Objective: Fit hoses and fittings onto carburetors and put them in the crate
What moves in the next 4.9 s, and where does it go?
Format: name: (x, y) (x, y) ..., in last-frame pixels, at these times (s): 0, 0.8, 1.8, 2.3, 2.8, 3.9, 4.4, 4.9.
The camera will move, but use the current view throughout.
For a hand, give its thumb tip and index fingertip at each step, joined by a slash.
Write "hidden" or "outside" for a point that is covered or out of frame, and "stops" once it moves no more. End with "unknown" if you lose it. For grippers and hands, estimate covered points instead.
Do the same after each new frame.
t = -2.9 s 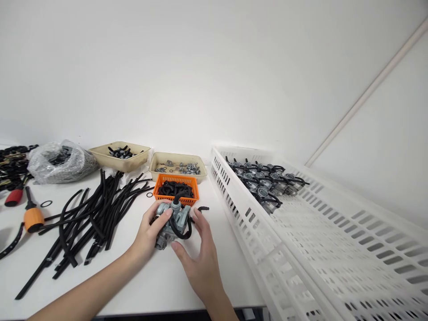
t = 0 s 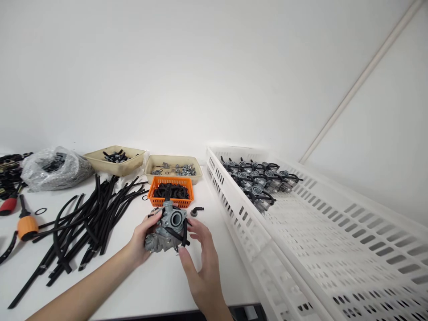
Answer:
grey metal carburetor with black hoses: (167, 229) (169, 226) (271, 215) (311, 210) (281, 201) (273, 201) hidden hidden
left hand: (165, 211)/(173, 209) (164, 213)/(170, 204) (169, 223)/(175, 213) (182, 236)/(180, 227) (179, 235)/(176, 229) (181, 240)/(179, 235) stops
right hand: (184, 246)/(189, 222) (166, 241)/(190, 206) unknown

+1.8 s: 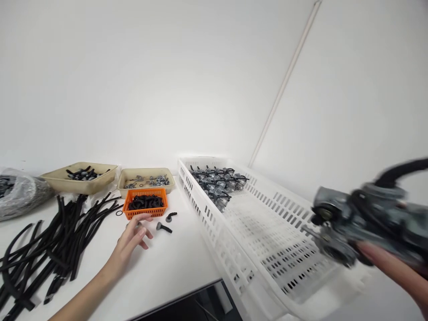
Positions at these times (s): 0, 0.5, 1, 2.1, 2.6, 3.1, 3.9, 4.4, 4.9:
grey metal carburetor with black hoses: (225, 206) (250, 198) (234, 195) (230, 196) hidden hidden (230, 192) stops
left hand: (146, 226)/(151, 218) (158, 235)/(156, 229) (155, 237)/(152, 232) (157, 241)/(155, 237) (156, 239)/(155, 238) (156, 240)/(154, 238) (154, 236)/(156, 236) (156, 239)/(155, 239) (155, 240)/(154, 239)

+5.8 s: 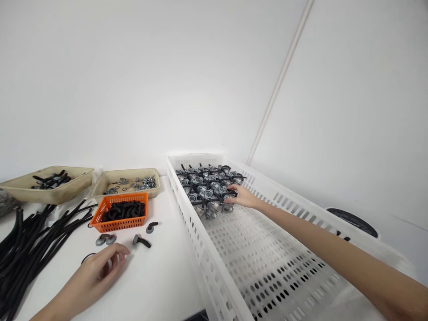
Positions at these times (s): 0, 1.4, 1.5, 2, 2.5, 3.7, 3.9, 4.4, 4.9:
metal cap fitting with black rubber elbow: (141, 241) (141, 241) (141, 241) (141, 241) (141, 241) (141, 241) (140, 237) (138, 229) (126, 221)
left hand: (125, 259)/(127, 257) (127, 260)/(127, 259) (127, 260)/(128, 259) (127, 262)/(128, 260) (127, 261)/(128, 260) (86, 224)/(89, 219) (103, 232)/(101, 220) (109, 229)/(115, 230) (113, 228)/(120, 229)
right hand: (226, 193)/(225, 189) (223, 197)/(226, 189) (223, 197)/(226, 189) (223, 198)/(225, 188) (226, 198)/(226, 189) outside (101, 261)/(99, 262) (143, 229)/(137, 227) (132, 219)/(121, 217)

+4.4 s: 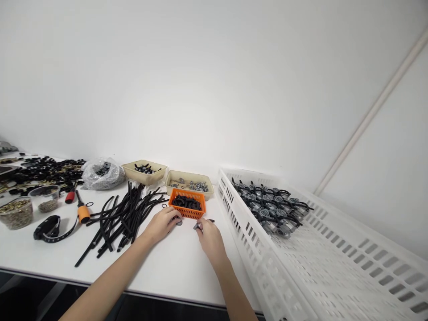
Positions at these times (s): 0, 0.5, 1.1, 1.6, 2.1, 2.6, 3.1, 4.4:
metal cap fitting with black rubber elbow: (198, 226) (192, 216) (193, 221) (194, 216) (189, 218) stops
left hand: (179, 218)/(182, 221) (182, 219)/(186, 221) (189, 218)/(191, 217) (186, 219)/(188, 216) (183, 212)/(182, 215) (183, 214)/(182, 213) (185, 220)/(183, 215) (180, 220)/(184, 216)
right hand: (201, 228)/(196, 225) (194, 217)/(187, 212) (196, 223)/(188, 218) (192, 213)/(188, 213) (187, 215)/(181, 214) (201, 213)/(194, 207) (194, 221)/(188, 217) (191, 221)/(189, 220)

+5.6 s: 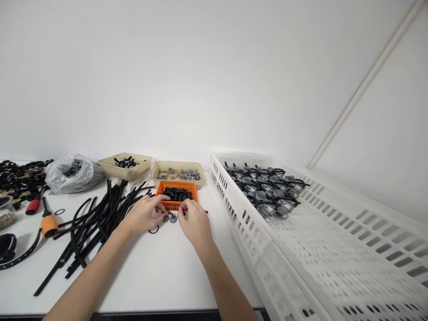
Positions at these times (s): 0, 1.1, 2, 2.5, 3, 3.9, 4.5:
left hand: (163, 213)/(171, 201) (166, 207)/(168, 203) (165, 204)/(168, 202) (165, 203)/(167, 203) (167, 207)/(168, 205) (167, 207)/(173, 207) (166, 204)/(172, 205)
right hand: (183, 210)/(180, 211) (180, 207)/(178, 211) (180, 206)/(177, 211) (180, 207)/(177, 212) (180, 210)/(177, 212) (176, 211)/(168, 207) (175, 210)/(167, 204)

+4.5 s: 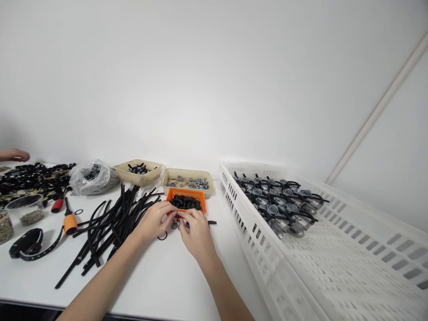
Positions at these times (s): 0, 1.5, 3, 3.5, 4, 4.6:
right hand: (183, 219)/(176, 213) (183, 219)/(175, 210) (183, 219)/(176, 211) (191, 222)/(184, 220) stops

